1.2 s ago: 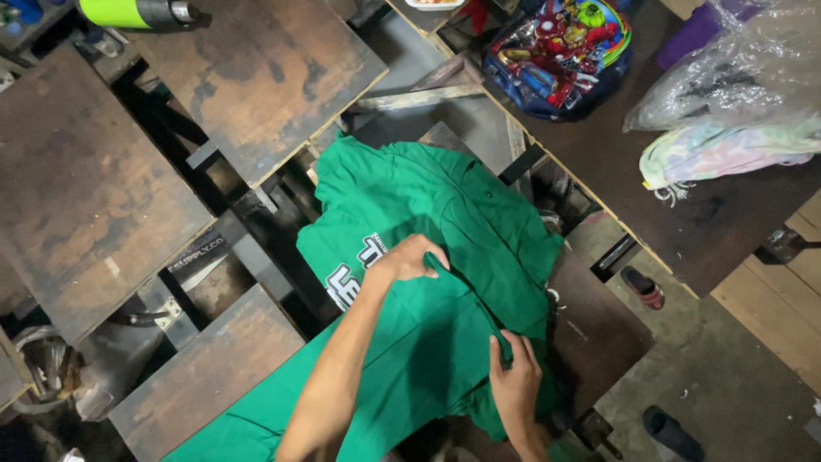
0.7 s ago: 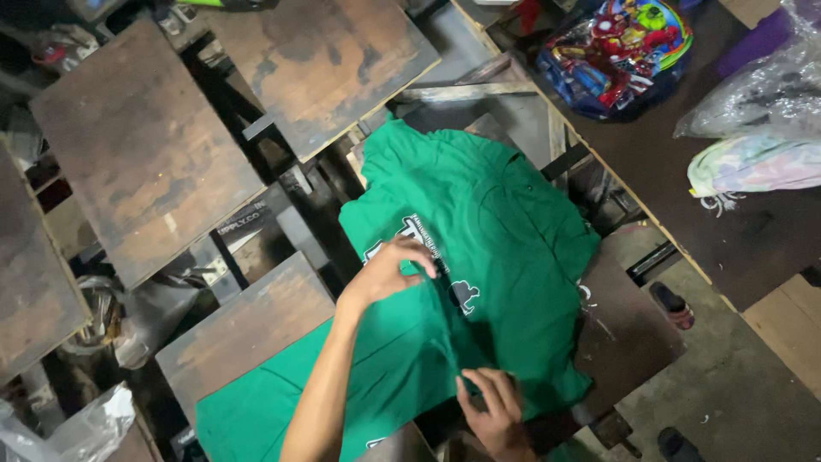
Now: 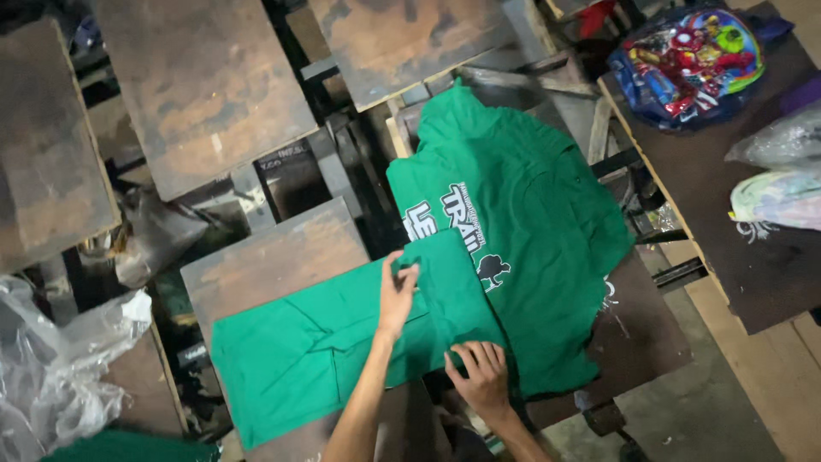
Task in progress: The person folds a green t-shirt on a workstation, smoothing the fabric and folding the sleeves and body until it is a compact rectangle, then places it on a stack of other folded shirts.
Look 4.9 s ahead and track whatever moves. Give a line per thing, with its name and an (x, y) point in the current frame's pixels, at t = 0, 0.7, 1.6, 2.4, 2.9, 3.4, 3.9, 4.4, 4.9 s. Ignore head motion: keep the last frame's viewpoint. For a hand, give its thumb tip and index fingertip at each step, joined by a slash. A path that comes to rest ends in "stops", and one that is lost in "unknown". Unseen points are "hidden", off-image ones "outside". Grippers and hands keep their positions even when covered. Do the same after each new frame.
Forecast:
green printed t-shirt: (355, 336) (354, 340) (352, 335) (349, 334) (281, 372) (267, 379) (262, 372) (249, 376) (258, 378)
left hand: (415, 269)/(403, 256) (444, 309)/(423, 301) (497, 344)/(494, 331) (485, 349)/(499, 321) (362, 393)/(351, 401) (259, 424)/(254, 423) (252, 422)/(254, 425) (242, 435)/(218, 439) (226, 437)/(223, 432)
right hand: (446, 352)/(453, 350) (462, 364)/(468, 368) (486, 265)/(482, 257) (447, 238)/(440, 240) (349, 265)/(331, 268) (205, 338)/(204, 335) (200, 335)/(196, 330) (244, 450)/(214, 430) (273, 432)/(232, 403)

